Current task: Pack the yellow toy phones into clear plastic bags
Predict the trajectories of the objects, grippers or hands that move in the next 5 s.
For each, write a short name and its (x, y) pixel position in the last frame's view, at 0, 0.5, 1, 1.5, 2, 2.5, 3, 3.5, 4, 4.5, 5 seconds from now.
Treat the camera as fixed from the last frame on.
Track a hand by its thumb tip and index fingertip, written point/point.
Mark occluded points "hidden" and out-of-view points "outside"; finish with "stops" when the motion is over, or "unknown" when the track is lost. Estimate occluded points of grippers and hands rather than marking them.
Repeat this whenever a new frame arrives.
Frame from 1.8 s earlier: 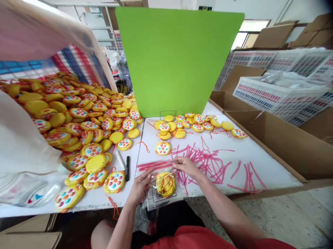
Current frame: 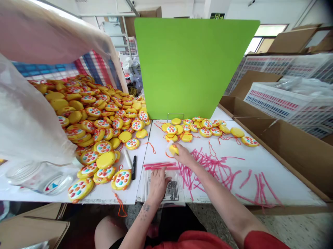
yellow toy phone: (173, 149) (173, 159) (164, 172) (166, 175) (167, 176) (166, 186) (167, 186) (169, 187) (170, 184) stops
pink adhesive backing strip: hidden hidden hidden hidden hidden (161, 165) (159, 166) (162, 166) (233, 158) hidden hidden
left hand: (168, 176)/(166, 168) (165, 174)/(167, 168) (165, 174)/(162, 175) (164, 173)/(162, 171) (164, 172)/(164, 173) (159, 168)/(155, 164) (158, 169)/(158, 171) (160, 173)/(164, 169) (159, 173)/(159, 171) (158, 175)/(157, 175) (156, 175)/(158, 170)
right hand: (175, 155)/(171, 145) (177, 163)/(173, 152) (163, 164)/(159, 161) (165, 166)/(159, 165) (174, 166)/(171, 161) (172, 162)/(171, 153) (166, 162)/(162, 155) (164, 164)/(157, 159) (240, 161)/(240, 159) (184, 162)/(182, 161) (176, 167)/(174, 164)

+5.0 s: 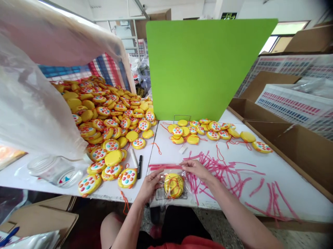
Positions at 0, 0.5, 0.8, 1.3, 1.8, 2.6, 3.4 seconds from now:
yellow toy phone: (174, 185) (174, 185) (195, 162) (284, 151) hidden hidden hidden
yellow toy phone: (193, 139) (193, 139) (193, 139) (193, 139) (194, 142) (183, 164) (176, 177)
clear plastic bag: (174, 185) (174, 185) (195, 161) (284, 151) hidden hidden hidden
left hand: (162, 176)/(164, 171) (160, 173)/(157, 182) (168, 178)/(166, 180) (170, 178)/(169, 174) (170, 178)/(173, 176) (173, 178)/(176, 176) (172, 175)/(174, 175)
right hand: (182, 169)/(180, 166) (180, 167)/(178, 164) (208, 155)/(208, 147) (199, 142)/(198, 140) (192, 143)/(195, 139) (186, 168)/(182, 156) (198, 165)/(194, 162)

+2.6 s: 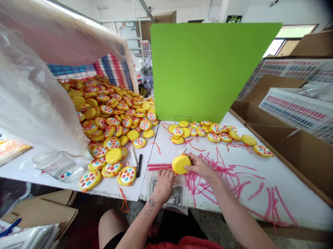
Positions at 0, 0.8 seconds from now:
yellow toy phone: (182, 164) (174, 177)
right hand: (184, 168)/(181, 156) (197, 166)/(193, 163)

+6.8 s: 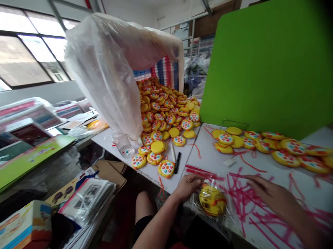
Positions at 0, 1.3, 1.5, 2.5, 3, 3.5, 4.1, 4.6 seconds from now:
yellow toy phone: (212, 200) (214, 196) (232, 185) hidden hidden hidden hidden hidden
yellow toy phone: hidden outside outside outside outside outside (236, 173) (216, 170)
clear plastic bag: (212, 199) (212, 197) (230, 185) hidden hidden hidden hidden hidden
left hand: (202, 182)/(203, 180) (203, 177)/(198, 183) (210, 187)/(205, 186) (204, 180)/(203, 178) unknown
right hand: (248, 182)/(243, 179) (224, 182)/(224, 186) (256, 181)/(253, 185) outside outside outside (239, 172)/(233, 162) (217, 168)/(216, 159)

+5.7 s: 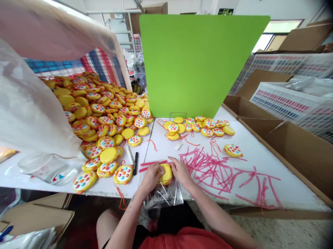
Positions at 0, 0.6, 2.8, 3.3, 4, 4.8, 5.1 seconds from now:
yellow toy phone: (165, 174) (166, 185) (166, 188) (167, 182) (173, 180) (302, 147) hidden
clear plastic bag: (165, 187) (166, 183) (171, 183) (166, 182) (167, 183) (302, 148) hidden
left hand: (163, 172)/(163, 173) (158, 170)/(155, 168) (159, 173)/(159, 174) (157, 169)/(158, 163) (158, 168)/(153, 175) (162, 173)/(164, 169) (163, 171)/(161, 170)
right hand: (173, 164)/(168, 157) (174, 159)/(172, 153) (182, 167)/(181, 164) (175, 164)/(174, 157) (183, 157)/(179, 159) (244, 142)/(249, 139) (221, 150)/(229, 144)

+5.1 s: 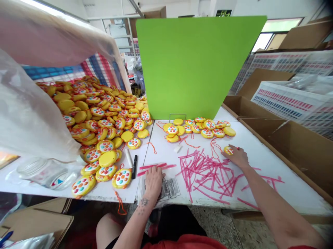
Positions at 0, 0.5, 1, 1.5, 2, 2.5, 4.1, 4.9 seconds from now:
yellow toy phone: (231, 151) (189, 143) (160, 161) (162, 159) (162, 176) (161, 188) (165, 184) (165, 185)
left hand: (162, 174)/(160, 173) (162, 174)/(164, 172) (164, 177)/(165, 175) (163, 175)/(164, 174) (160, 172)/(162, 172) (150, 169)/(146, 163) (154, 172)/(155, 171) (153, 175)/(155, 170)
right hand: (222, 152)/(230, 145) (188, 150)/(189, 141) (163, 163)/(162, 158) (163, 154)/(159, 151) (170, 160)/(169, 157) (170, 164)/(168, 158) unknown

